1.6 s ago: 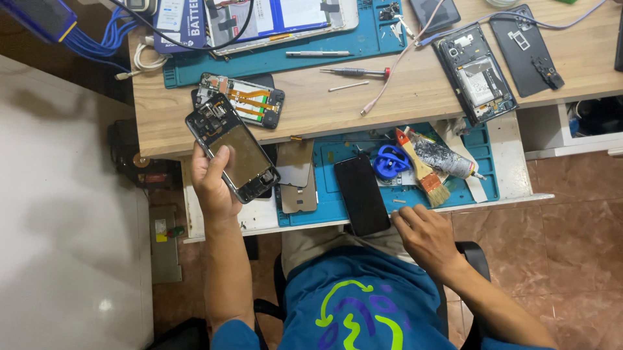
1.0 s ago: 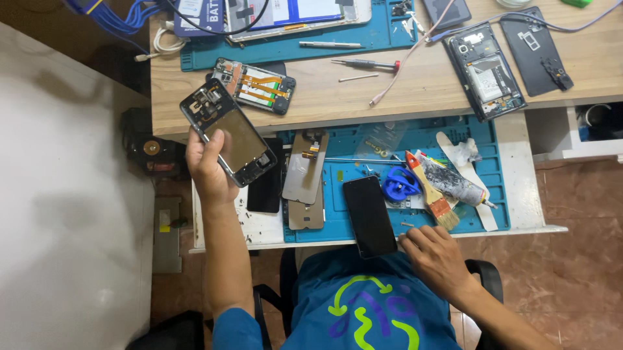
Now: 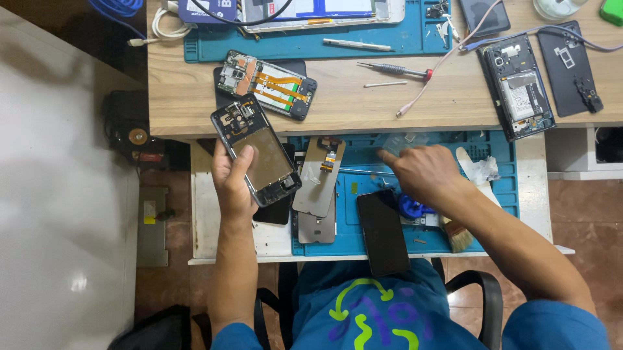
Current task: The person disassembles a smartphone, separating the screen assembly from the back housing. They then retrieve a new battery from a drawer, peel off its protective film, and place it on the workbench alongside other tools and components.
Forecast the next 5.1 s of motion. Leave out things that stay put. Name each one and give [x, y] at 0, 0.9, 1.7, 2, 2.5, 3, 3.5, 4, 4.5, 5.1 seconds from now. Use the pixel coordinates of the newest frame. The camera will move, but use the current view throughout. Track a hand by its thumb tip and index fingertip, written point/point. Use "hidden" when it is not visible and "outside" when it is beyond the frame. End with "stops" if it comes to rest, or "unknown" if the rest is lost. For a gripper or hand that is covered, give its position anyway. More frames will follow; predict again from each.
black phone housing frame with metal plate: [256, 151] [258, 150] [241, 149] [221, 148] [199, 153] [187, 153] [189, 154] [198, 153] [201, 155] [207, 154]
gold-backed screen panel with orange flex cable: [318, 177] [318, 177] [335, 183] [335, 186] [328, 189] [317, 203] stops
opened smartphone with orange ribbon cables: [267, 85] [267, 85] [267, 85] [267, 85] [267, 85] [267, 85] [260, 84] [262, 82] [315, 71] [339, 55]
left hand: [249, 147]/[239, 127] [252, 146]/[245, 128] [235, 145]/[225, 126] [212, 144]/[200, 125] [181, 147]/[175, 128] [161, 152]/[160, 135] [169, 146]/[166, 128] [180, 146]/[174, 129] [183, 146]/[177, 127] [191, 145]/[183, 125]
right hand: [407, 164]/[384, 158] [363, 170]/[355, 158] [366, 167]/[372, 171] [363, 178]/[328, 169] [348, 177]/[325, 170] [332, 174]/[323, 175] [271, 123]/[261, 53] [273, 114]/[263, 60] [329, 64]/[300, 66] [347, 69]/[334, 63]

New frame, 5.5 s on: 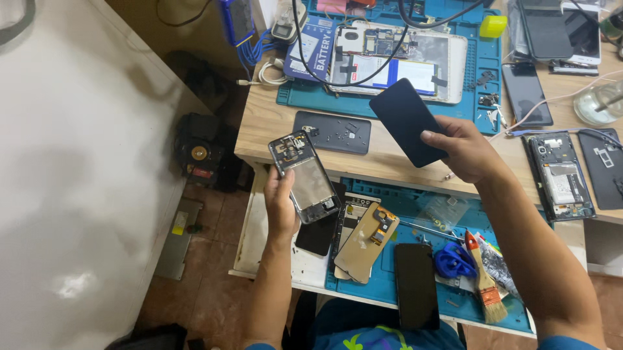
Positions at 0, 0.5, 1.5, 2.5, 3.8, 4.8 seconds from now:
black phone housing frame with metal plate: [305, 177] [320, 181] [323, 183] [336, 170] [391, 158] [406, 193]
opened smartphone with orange ribbon cables: [409, 122] [373, 125] [370, 132] [377, 135] stops
left hand: [292, 169]/[292, 155] [315, 179]/[317, 165] [317, 181]/[321, 166] [315, 174]/[321, 153] [363, 166]/[352, 133] [398, 201]/[392, 185]
right hand: [419, 136]/[412, 127] [390, 135]/[376, 124] [381, 153]/[368, 132] [359, 182]/[354, 167] [422, 165]/[417, 153] [425, 179]/[420, 171]

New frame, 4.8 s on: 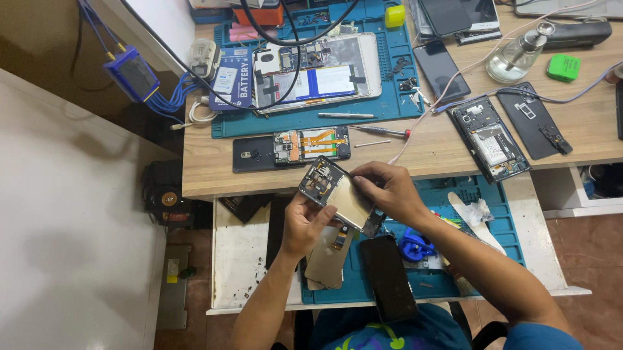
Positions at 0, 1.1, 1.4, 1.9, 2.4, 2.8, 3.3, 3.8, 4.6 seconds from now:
black phone housing frame with metal plate: [342, 196] [356, 203] [357, 205] [353, 209] [350, 212] [347, 216] [354, 205] [356, 216] [360, 200]
left hand: [334, 207]/[328, 192] [337, 198]/[338, 188] [338, 198]/[340, 190] [335, 200]/[337, 194] [332, 202]/[334, 193] [331, 205]/[334, 202] [331, 202]/[336, 193] [355, 224]/[343, 199] [341, 209]/[335, 191]
right hand: [356, 179]/[350, 172] [367, 223]/[383, 178] [365, 228]/[382, 181] [362, 231]/[376, 183] [358, 233]/[370, 188] [356, 236]/[367, 191] [370, 220]/[380, 180] [361, 221]/[354, 195] [376, 210]/[386, 173]

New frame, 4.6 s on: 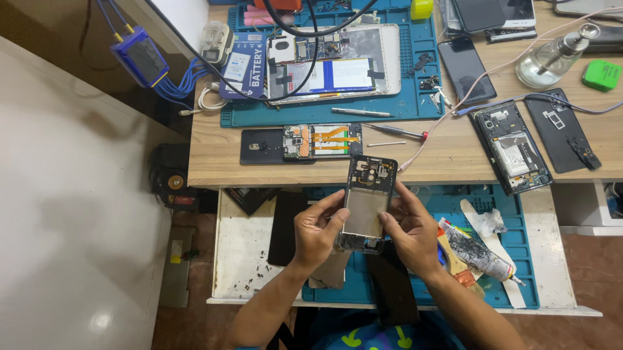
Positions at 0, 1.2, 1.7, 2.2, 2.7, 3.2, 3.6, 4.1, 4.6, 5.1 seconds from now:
black phone housing frame with metal plate: [367, 204] [359, 209] [354, 212] [360, 208] [359, 201] [352, 190] [341, 147] [318, 139] [323, 141] [323, 141]
left hand: [347, 212]/[342, 192] [338, 204]/[340, 194] [335, 206]/[340, 200] [340, 204]/[341, 198] [342, 207]/[338, 200] [315, 203]/[330, 183] [335, 207]/[339, 230] [299, 195]/[303, 191] [259, 222]/[243, 197] [237, 217]/[234, 209]
right hand: [383, 215]/[397, 178] [377, 224]/[388, 191] [372, 226]/[380, 194] [384, 212]/[387, 187] [362, 233]/[368, 187] [366, 223]/[358, 173] [352, 178]/[337, 125] [331, 169]/[314, 123] [344, 241]/[326, 214] [373, 253]/[359, 230]

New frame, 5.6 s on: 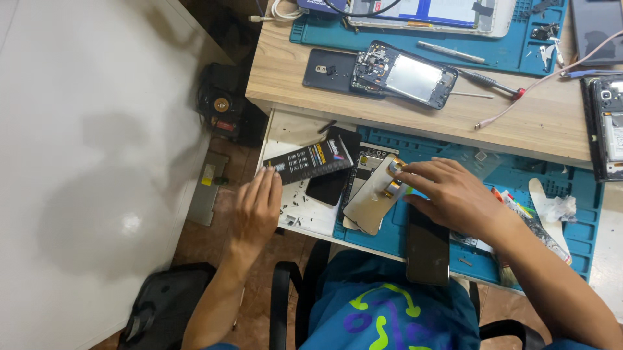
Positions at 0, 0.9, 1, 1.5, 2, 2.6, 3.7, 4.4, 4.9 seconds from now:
gold-backed screen panel with orange flex cable: [377, 194] [377, 194] [377, 194] [377, 194] [377, 194] [377, 194] [376, 200] [321, 183] [275, 167]
black Meetoo package: [308, 160] [277, 172] stops
black glass screen panel: [330, 181] [327, 176] [327, 175] [328, 177] [326, 173] [290, 167] [296, 173] stops
left hand: [275, 185]/[276, 177] [286, 200]/[283, 204] [289, 201]/[284, 201] [324, 203]/[323, 191] [334, 195]/[311, 165] [268, 192]/[266, 188] [365, 223]/[345, 197] [293, 214]/[293, 211] [266, 195]/[261, 197]
right hand: [404, 196]/[394, 178] [347, 178]/[315, 168] [348, 175]/[315, 167] [343, 170]/[316, 167] [344, 171]/[322, 163] [341, 148]/[323, 142] [397, 184]/[386, 170] [406, 145]/[400, 128] [404, 171]/[405, 174]

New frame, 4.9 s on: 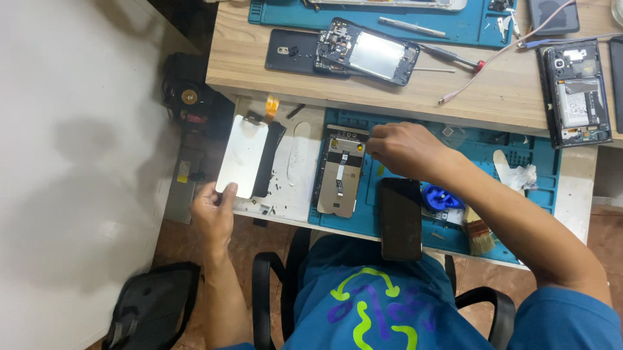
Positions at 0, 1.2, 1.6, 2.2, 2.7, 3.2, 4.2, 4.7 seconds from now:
gold-backed screen panel with orange flex cable: [242, 157] [266, 156] stops
grey-backed screen panel with yellow stickers: [341, 177] [341, 177] [341, 177] [341, 177] [341, 177] [341, 178] [319, 164] [252, 159]
left hand: [236, 186]/[231, 188] [308, 193]/[301, 179] [365, 198]/[364, 188] [356, 190]/[359, 188] [318, 199]/[317, 204] [338, 211]/[314, 195] [293, 197]/[287, 200] [241, 184]/[233, 188]
right hand: [373, 152]/[375, 155] [363, 176]/[362, 183] [362, 190]/[358, 193] [361, 189]/[359, 196] [388, 155]/[384, 155] [360, 169]/[362, 149] [355, 146]/[350, 127] [374, 153]/[366, 143]

